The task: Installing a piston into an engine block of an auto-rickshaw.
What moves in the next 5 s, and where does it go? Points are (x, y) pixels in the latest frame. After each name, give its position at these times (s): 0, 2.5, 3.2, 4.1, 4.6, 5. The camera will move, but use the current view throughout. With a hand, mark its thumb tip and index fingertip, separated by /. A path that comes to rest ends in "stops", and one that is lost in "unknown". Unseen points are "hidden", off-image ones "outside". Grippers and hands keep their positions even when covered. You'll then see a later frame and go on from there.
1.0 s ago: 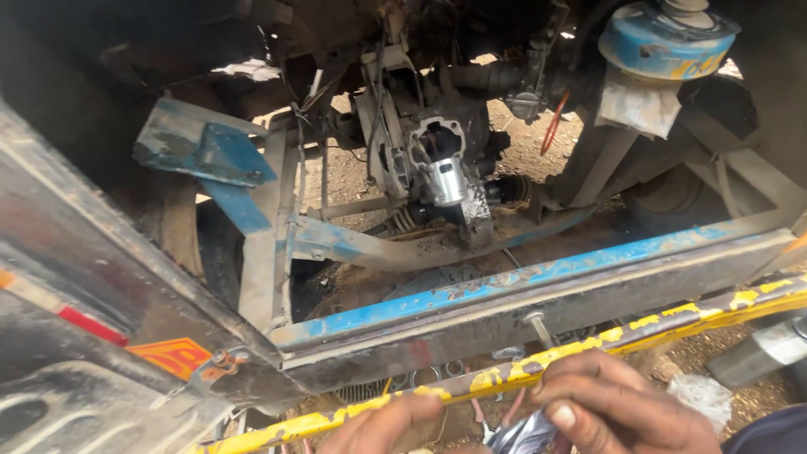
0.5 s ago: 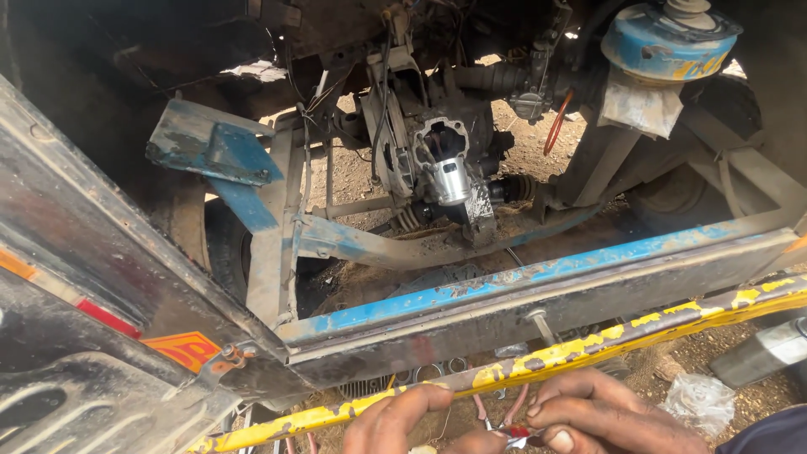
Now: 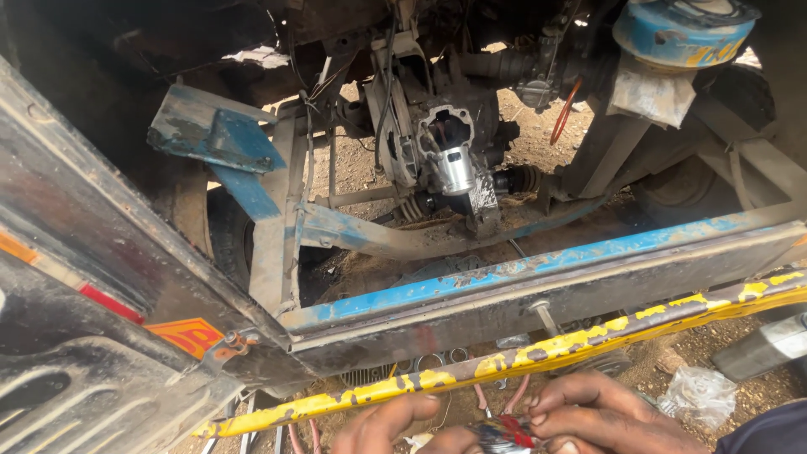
thin metal piston ring: hidden (487, 258) (467, 224) (455, 205) stops
right hand: (565, 450)/(540, 428) (539, 261)/(541, 261) (486, 211)/(491, 216) (472, 196)/(475, 193) (473, 190)/(472, 189) (478, 188)/(476, 181)

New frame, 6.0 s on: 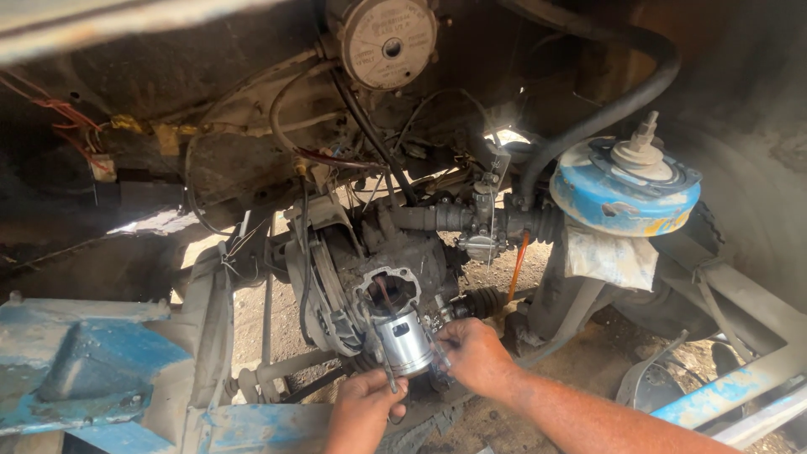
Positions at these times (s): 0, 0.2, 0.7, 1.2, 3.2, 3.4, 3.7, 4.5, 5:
beige cloth rag: hidden hidden hidden hidden hidden hidden hidden outside (481, 418)
left hand: (404, 384)/(409, 380) (402, 383)/(406, 376) (413, 384)/(408, 380) (416, 377)/(405, 375) (411, 381)/(399, 361) (415, 391)/(401, 365) (415, 396)/(397, 357) (418, 409)/(402, 379) (424, 405)/(415, 391)

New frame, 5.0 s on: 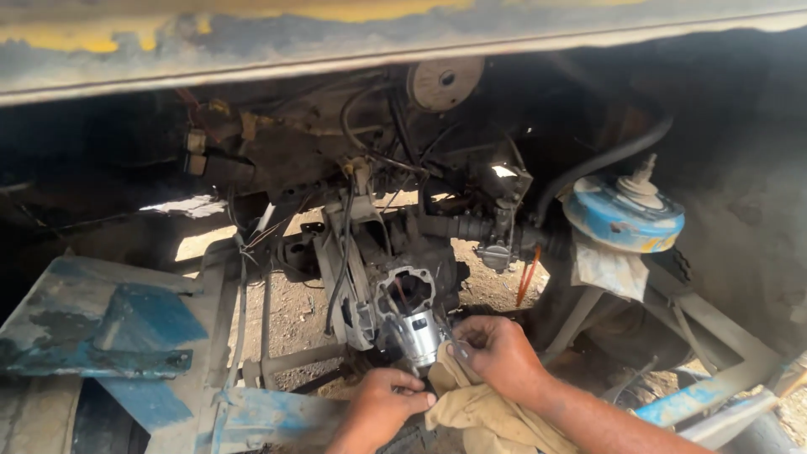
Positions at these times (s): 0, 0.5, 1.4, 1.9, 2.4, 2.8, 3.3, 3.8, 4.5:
beige cloth rag: (489, 414) (489, 426) (491, 417) (486, 418) (493, 418) (492, 421) (474, 422) (468, 431) (469, 432)
left hand: (432, 403)/(421, 392) (436, 402)/(425, 392) (427, 403)/(414, 393) (425, 401)/(410, 388) (418, 403)/(403, 386) (419, 404)/(407, 385) (419, 405)/(408, 387) (416, 403)/(407, 386) (408, 404)/(399, 388)
right hand: (454, 349)/(456, 341) (444, 372)/(444, 356) (452, 353)/(453, 345) (448, 355)/(461, 318) (470, 352)/(468, 330) (456, 358)/(455, 355) (443, 355)/(443, 353) (431, 396)/(436, 350) (439, 385)/(438, 342)

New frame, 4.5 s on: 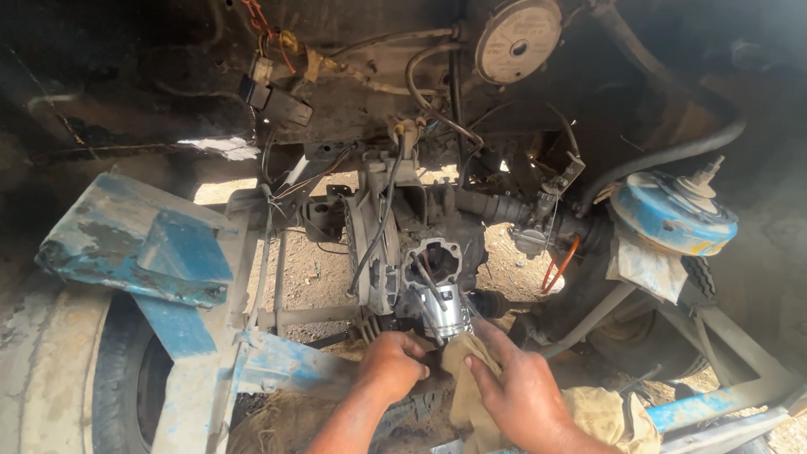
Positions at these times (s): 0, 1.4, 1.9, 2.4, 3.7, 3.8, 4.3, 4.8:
thin metal piston ring: hidden hidden (436, 388) (454, 403) (457, 348) (458, 345) (455, 341) (457, 339)
beige cloth rag: (494, 410) (657, 395) hidden hidden hidden hidden hidden hidden
left hand: (425, 374)/(416, 358) (403, 365)/(408, 351) (431, 373)/(433, 353) (446, 392)/(452, 366) (452, 360)/(438, 364) (453, 361)/(436, 361) (445, 350)/(429, 344) (446, 346)/(434, 346)
right hand: (469, 359)/(471, 318) (755, 362)/(737, 324) unknown

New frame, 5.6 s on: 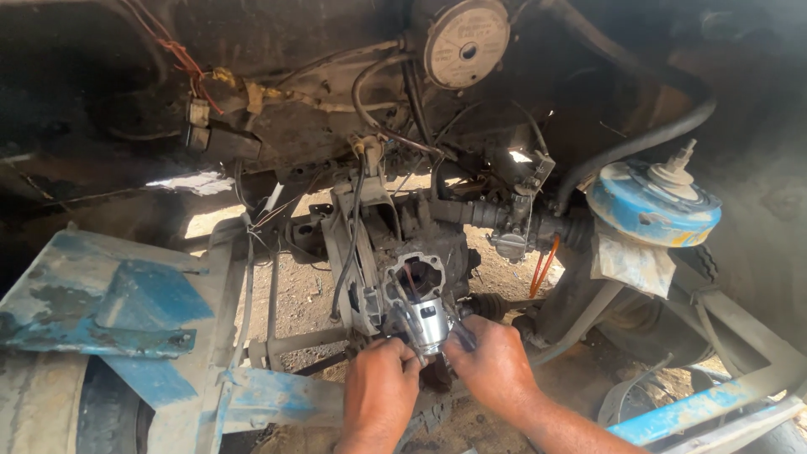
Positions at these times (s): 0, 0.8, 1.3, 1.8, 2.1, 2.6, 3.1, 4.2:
thin metal piston ring: (432, 348) (431, 349) (433, 350) (431, 353) (431, 352) (426, 340) (434, 366) (438, 360)
left hand: (414, 360)/(409, 363) (416, 361)/(406, 359) (414, 363)/(405, 364) (408, 364)/(401, 364) (411, 365)/(405, 370) (397, 374)/(403, 361) (409, 367)/(406, 371) (414, 362)/(413, 359)
right hand: (450, 343)/(462, 339) (448, 345)/(458, 344) (449, 343)/(460, 337) (449, 345)/(460, 339) (449, 346)/(460, 339) (446, 345)/(456, 331) (455, 352)/(461, 331) (468, 364)/(461, 352)

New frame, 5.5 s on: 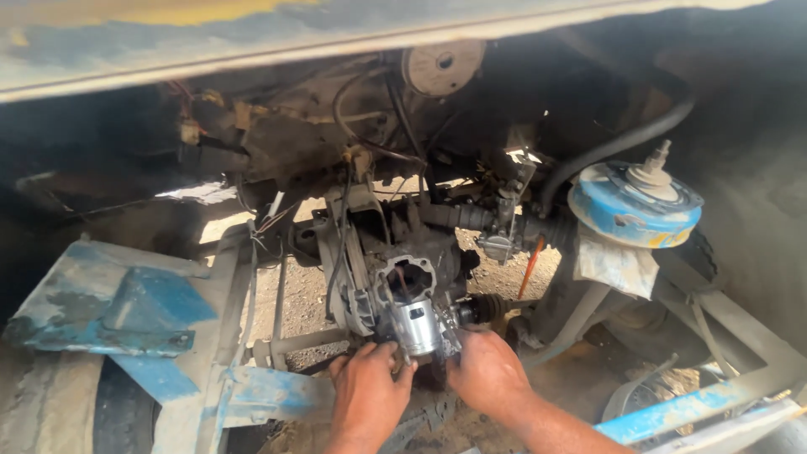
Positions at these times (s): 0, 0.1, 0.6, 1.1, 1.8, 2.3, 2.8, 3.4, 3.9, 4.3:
left hand: (415, 365)/(399, 338) (413, 365)/(401, 350) (411, 347)/(416, 349) (418, 343)/(420, 353) (419, 345)/(415, 354) (421, 344)/(411, 350) (420, 349)/(421, 356) (419, 347)/(428, 359) (418, 350)/(420, 362) (415, 346)/(416, 357)
right hand: (452, 357)/(453, 335) (456, 359)/(457, 342) (457, 349)/(451, 336) (455, 347)/(451, 331) (445, 371)/(441, 354) (439, 375)/(442, 336) (446, 349)/(448, 337) (441, 355)/(448, 339) (448, 350)/(444, 345) (451, 351)/(443, 347)

